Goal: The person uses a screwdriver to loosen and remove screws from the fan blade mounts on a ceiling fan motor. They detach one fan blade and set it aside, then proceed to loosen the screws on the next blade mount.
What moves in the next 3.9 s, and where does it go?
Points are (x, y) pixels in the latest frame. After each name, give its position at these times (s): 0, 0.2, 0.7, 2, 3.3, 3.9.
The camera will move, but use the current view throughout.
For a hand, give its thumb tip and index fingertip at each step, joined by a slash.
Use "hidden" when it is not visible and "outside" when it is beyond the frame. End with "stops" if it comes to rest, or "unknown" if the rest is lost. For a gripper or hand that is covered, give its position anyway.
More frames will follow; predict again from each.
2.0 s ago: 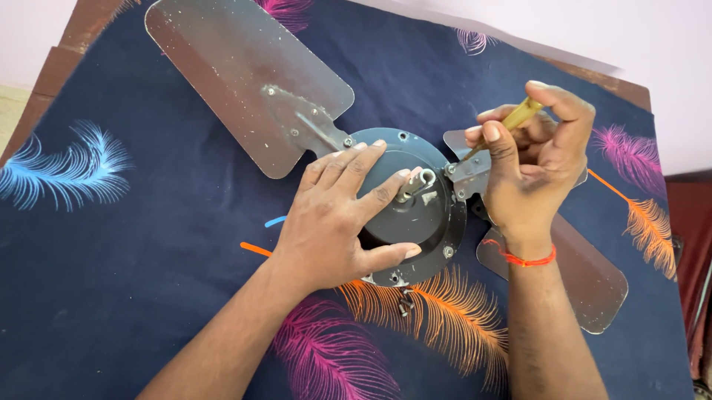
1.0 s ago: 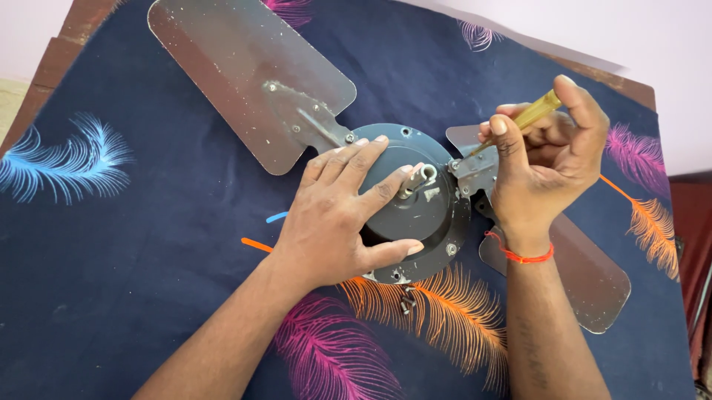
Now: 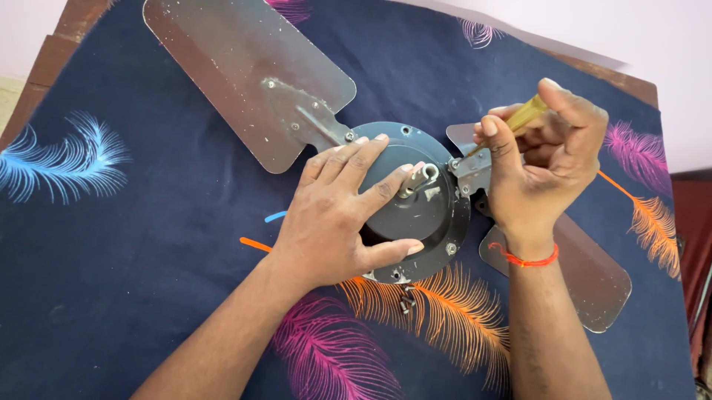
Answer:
yellow-handled screwdriver: (513, 123) (512, 121) (509, 116) (532, 107) (526, 106) (495, 110)
right hand: (490, 115)/(543, 97) (490, 116)/(542, 94) (540, 101)/(540, 85) (586, 75)/(534, 101) (529, 70)/(531, 129) (518, 81)/(535, 62)

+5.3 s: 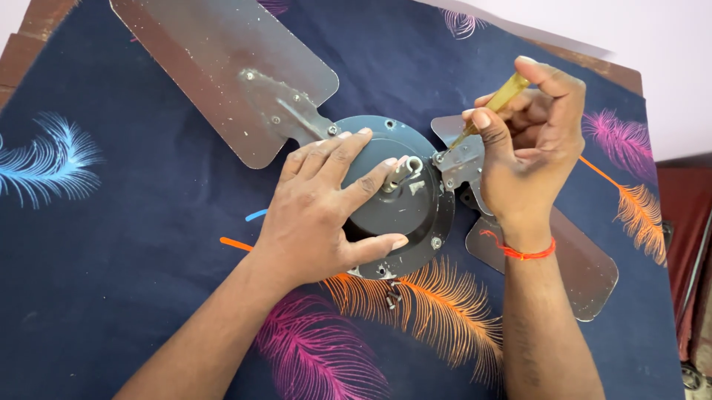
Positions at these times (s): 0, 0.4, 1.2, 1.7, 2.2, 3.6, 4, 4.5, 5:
yellow-handled screwdriver: (494, 106) (480, 110) (506, 116) (503, 116) (494, 118) (493, 121) (494, 124) (502, 116) (490, 121)
right hand: (475, 106)/(524, 76) (467, 114)/(500, 74) (494, 110)/(547, 84) (486, 112)/(541, 81) (465, 117)/(519, 85) (486, 109)/(516, 83) (486, 111)/(525, 84) (503, 120)/(535, 81) (481, 118)/(521, 88)

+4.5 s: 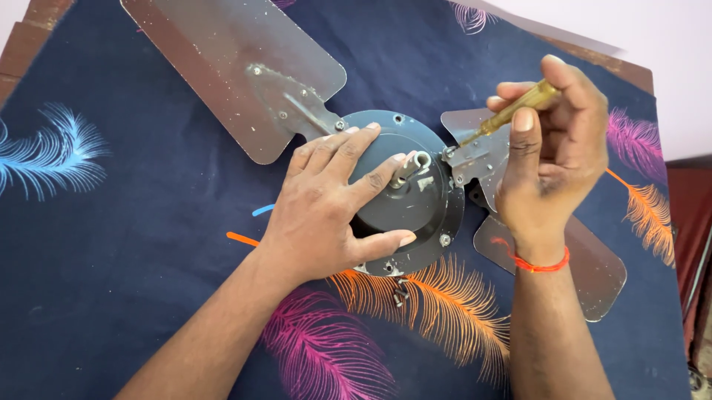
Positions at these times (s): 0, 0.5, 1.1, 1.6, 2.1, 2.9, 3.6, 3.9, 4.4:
yellow-handled screwdriver: (512, 111) (499, 116) (506, 113) (529, 107) (519, 111) (517, 111) (516, 116) (515, 107) (552, 96)
right hand: (513, 115)/(545, 77) (490, 114)/(531, 83) (494, 112)/(540, 77) (520, 105)/(563, 78) (515, 100)/(563, 83) (508, 102)/(559, 86) (503, 103)/(552, 80) (496, 105)/(553, 65) (525, 105)/(571, 64)

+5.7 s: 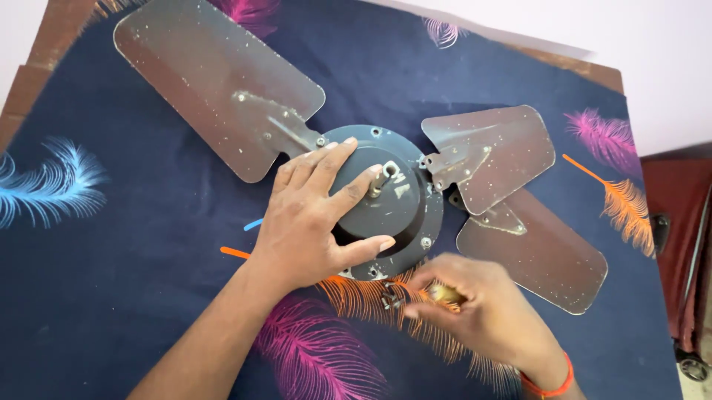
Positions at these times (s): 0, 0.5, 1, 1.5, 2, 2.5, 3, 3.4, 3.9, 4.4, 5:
yellow-handled screwdriver: (445, 294) (488, 218) (470, 227) (465, 225) (450, 248) (450, 266) (446, 310) (550, 206) (501, 149) (495, 150) (472, 133)
round dark ceiling fan motor: (372, 202) (372, 202) (372, 200) (372, 201) (367, 203) (361, 201) (360, 196) stops
brown metal fan blade: (494, 154) (520, 143) (584, 249) stops
left hand: (386, 241)/(375, 171) (385, 240)/(373, 172) (386, 239)/(373, 170) (386, 239)/(373, 171) (384, 235)/(370, 164) (317, 162)/(299, 145) (354, 199)/(324, 131) (376, 223)/(355, 153) (369, 225)/(363, 163) (369, 223)/(363, 160) (372, 219)/(363, 160)
right hand: (412, 303)/(420, 279) (494, 198)/(497, 181) (464, 212)/(468, 194) (454, 206)/(463, 192) (416, 239)/(435, 205) (411, 256)/(431, 218) (397, 314)/(409, 260) (529, 203)/(556, 174) (502, 143)/(549, 121) (491, 146)/(540, 129) (475, 128)/(502, 95)

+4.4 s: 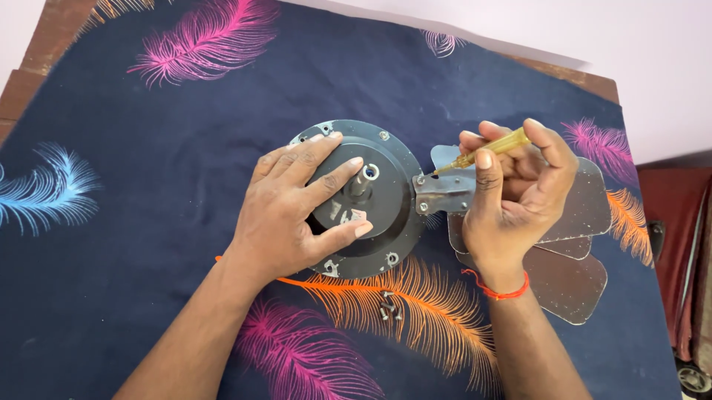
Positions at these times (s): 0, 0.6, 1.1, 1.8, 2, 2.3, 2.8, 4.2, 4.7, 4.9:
yellow-handled screwdriver: (485, 152) (462, 135) (466, 141) (461, 148) (464, 147) (464, 146) (465, 147) (465, 138) stops
right hand: (481, 149)/(527, 131) (464, 130)/(489, 99) (464, 133)/(493, 104) (464, 145)/(482, 118) (460, 137)/(491, 111) (453, 139)/(486, 109) (457, 144)/(492, 120) (442, 136)/(483, 106) (444, 128)/(482, 96) (443, 131)/(483, 98)

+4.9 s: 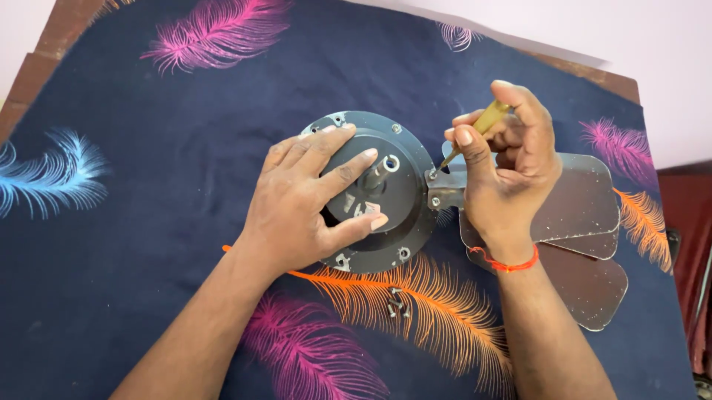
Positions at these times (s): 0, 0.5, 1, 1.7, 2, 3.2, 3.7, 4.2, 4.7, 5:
yellow-handled screwdriver: (476, 130) (473, 130) (480, 127) (475, 134) (475, 134) (486, 135) (475, 148) (478, 136) stops
left hand: (376, 218)/(370, 156) (371, 217)/(365, 155) (361, 211)/(358, 159) (351, 197)/(356, 157) stops
right hand: (458, 127)/(500, 94) (469, 132)/(503, 93) (472, 132)/(505, 85) (457, 140)/(484, 98) (476, 134)/(495, 93) (472, 131)/(507, 89) (472, 140)/(481, 112) (477, 136)/(497, 96) (465, 130)/(499, 93) (464, 130)/(490, 96)

